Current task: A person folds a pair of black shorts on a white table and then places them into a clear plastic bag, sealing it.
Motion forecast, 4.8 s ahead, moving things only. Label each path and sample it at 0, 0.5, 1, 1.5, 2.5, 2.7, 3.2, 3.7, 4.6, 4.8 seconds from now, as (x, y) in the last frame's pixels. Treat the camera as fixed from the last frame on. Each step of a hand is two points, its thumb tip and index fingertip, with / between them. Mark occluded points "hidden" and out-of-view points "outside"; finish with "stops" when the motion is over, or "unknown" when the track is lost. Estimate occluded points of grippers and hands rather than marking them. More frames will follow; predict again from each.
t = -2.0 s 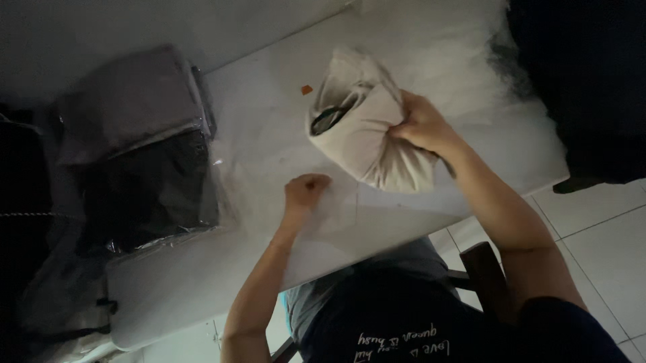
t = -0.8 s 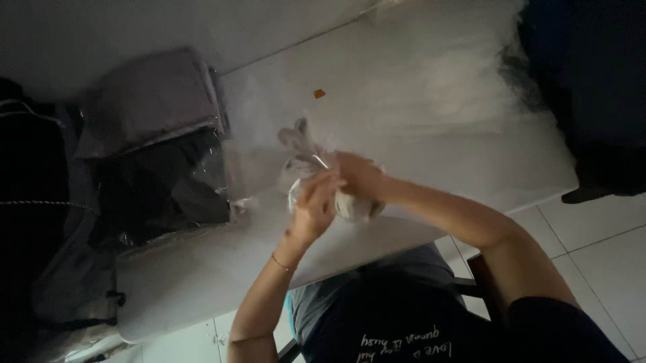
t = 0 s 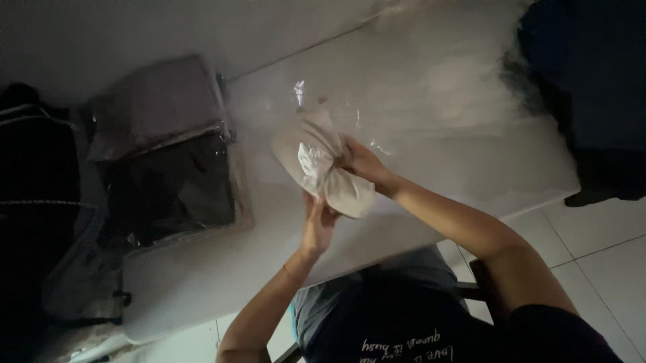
folded beige shorts: (323, 166) (335, 155) (314, 143) (333, 141) (339, 142) (340, 136) (335, 132) (332, 131) stops
clear plastic bag: (325, 143) (338, 145) (335, 140) (336, 149) (350, 157) (349, 154) (343, 149) stops
left hand: (318, 195)/(314, 176) (345, 196)/(286, 170) (351, 178)/(353, 153) (354, 183)/(358, 157) (400, 254)/(384, 219) (396, 242)/(387, 217) (340, 185)/(343, 179) (346, 191)/(355, 189) (390, 237)/(376, 203) (363, 215)/(362, 200)
right hand: (324, 160)/(333, 131) (348, 165)/(334, 138) (317, 149)/(315, 129) (318, 166)/(319, 141) (336, 181)/(342, 146) (350, 175)/(346, 146) (299, 165)/(292, 153) (283, 143)/(272, 137) (335, 144)/(339, 119) (324, 149)/(324, 131)

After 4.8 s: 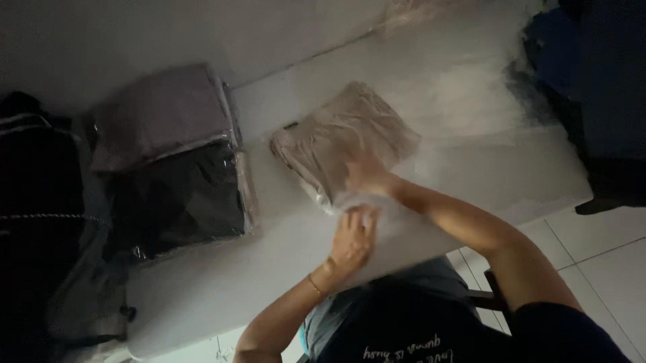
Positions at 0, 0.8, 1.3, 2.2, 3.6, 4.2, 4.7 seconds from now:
left hand: (375, 224)/(375, 208) (404, 259)/(391, 228) (406, 259)/(394, 227) (407, 266)/(394, 228) (326, 228)/(338, 218) (289, 172)/(280, 170) (278, 154)/(264, 151)
right hand: (336, 157)/(335, 139) (310, 162)/(309, 139) (301, 202)/(292, 163) (314, 158)/(317, 144) (346, 196)/(339, 166) (334, 209)/(321, 185) (329, 227)/(325, 207)

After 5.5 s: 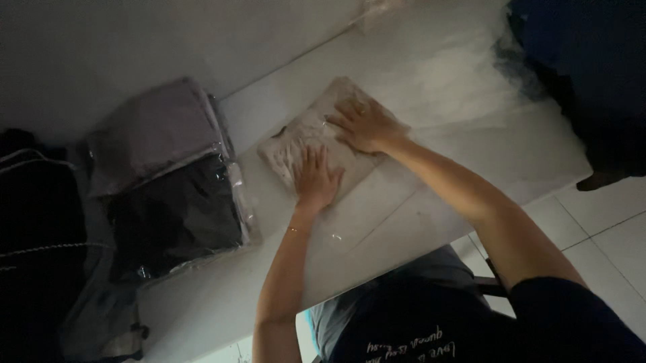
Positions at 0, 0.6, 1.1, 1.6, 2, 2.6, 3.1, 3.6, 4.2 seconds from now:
folded beige shorts: (332, 141) (336, 149) (334, 146) (332, 167) (353, 200) (355, 200) (332, 189) (322, 186) (316, 186)
clear plastic bag: (344, 159) (347, 165) (347, 165) (334, 172) (339, 177) (352, 188) (346, 187) (341, 187) (338, 189)
left hand: (342, 169)/(323, 149) (328, 147)/(316, 126) (285, 208)/(303, 196) (280, 215)/(287, 203) (256, 200)/(266, 210) (303, 200)/(273, 186) (292, 214)/(303, 196) (315, 206)/(313, 180) (397, 216)/(393, 213)
right hand: (335, 137)/(331, 119) (346, 124)/(345, 106) (410, 130)/(390, 129) (401, 136)/(391, 136) (398, 123)/(396, 136) (397, 169)/(406, 146) (383, 233)/(367, 216) (414, 146)/(420, 138) (421, 128)/(421, 127)

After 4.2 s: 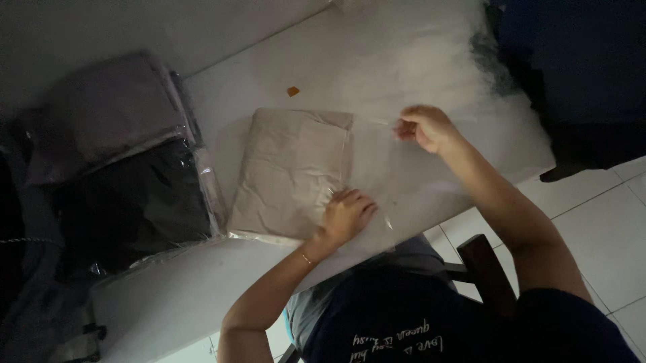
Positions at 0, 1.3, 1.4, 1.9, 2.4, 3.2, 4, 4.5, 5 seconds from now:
left hand: (374, 205)/(371, 202) (341, 186)/(327, 156) (343, 186)/(327, 156) (344, 184)/(327, 156) (344, 184)/(325, 156) (314, 162)/(291, 138) (305, 142)/(294, 121) (305, 141)/(293, 119) (273, 118)/(271, 109)
right hand: (399, 116)/(400, 115) (349, 114)/(352, 117) (348, 116)/(354, 120) (349, 127)/(346, 121) (341, 135)/(336, 127) (319, 147)/(313, 126) (337, 143)/(338, 121) (338, 144)/(330, 128) (325, 144)/(318, 128)

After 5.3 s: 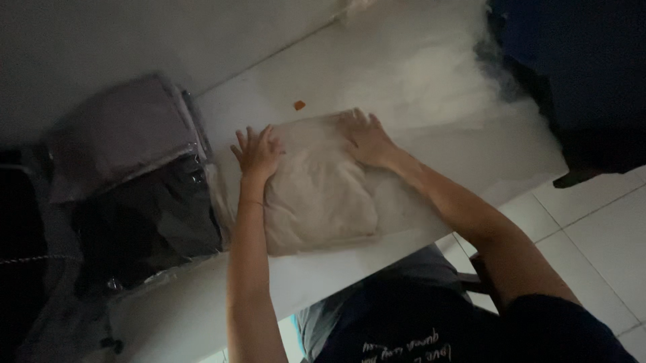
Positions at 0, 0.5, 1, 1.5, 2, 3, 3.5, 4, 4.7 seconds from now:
folded beige shorts: (313, 182) (325, 188) (325, 187) (326, 184) (327, 186) (322, 183) (306, 183) stops
left hand: (279, 140)/(270, 128) (298, 131)/(295, 124) (332, 122)/(332, 124) (338, 116)/(328, 119) (341, 129)/(338, 129) (330, 162)/(327, 136) (336, 161)/(320, 137) (335, 169)/(322, 146) (330, 167)/(322, 146)
right hand: (341, 145)/(335, 125) (348, 140)/(345, 120) (352, 145)/(346, 124) (354, 143)/(346, 123) (372, 180)/(359, 171) (361, 212)/(346, 198) (350, 253)/(327, 247) (358, 240)/(342, 227) (355, 210)/(343, 201)

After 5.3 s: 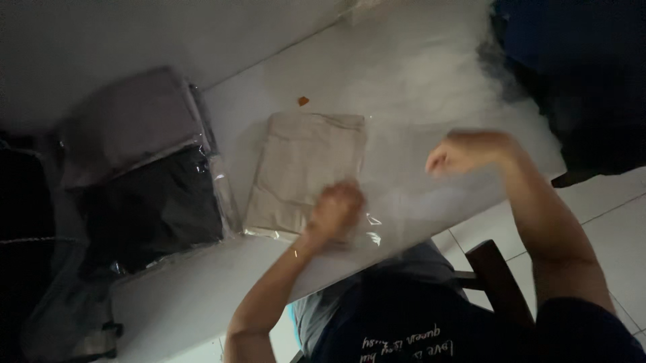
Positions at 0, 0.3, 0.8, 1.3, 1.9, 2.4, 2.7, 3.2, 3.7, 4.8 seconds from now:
folded beige shorts: (306, 176) (306, 176) (309, 179) (307, 179) (340, 198) stops
clear plastic bag: (326, 179) (327, 180) (327, 186) (323, 187) (334, 184) (335, 182) (337, 183) (338, 180) (337, 182) (342, 193)
left hand: (357, 200)/(353, 201) (375, 248)/(369, 232) (327, 264)/(329, 260) (323, 263)/(325, 259) (220, 178)/(224, 177) (265, 163)/(251, 161) (266, 170)/(250, 164) (268, 165)/(254, 159) (256, 154)/(245, 148) (266, 197)/(276, 191)
right hand: (434, 172)/(431, 171) (376, 115)/(365, 116) (390, 131)/(380, 128) (386, 139)/(375, 138) (373, 102)/(371, 107) (369, 119)/(372, 115) (368, 125)/(377, 116) (372, 122)/(376, 113) (368, 112)/(372, 108) (392, 140)/(389, 138)

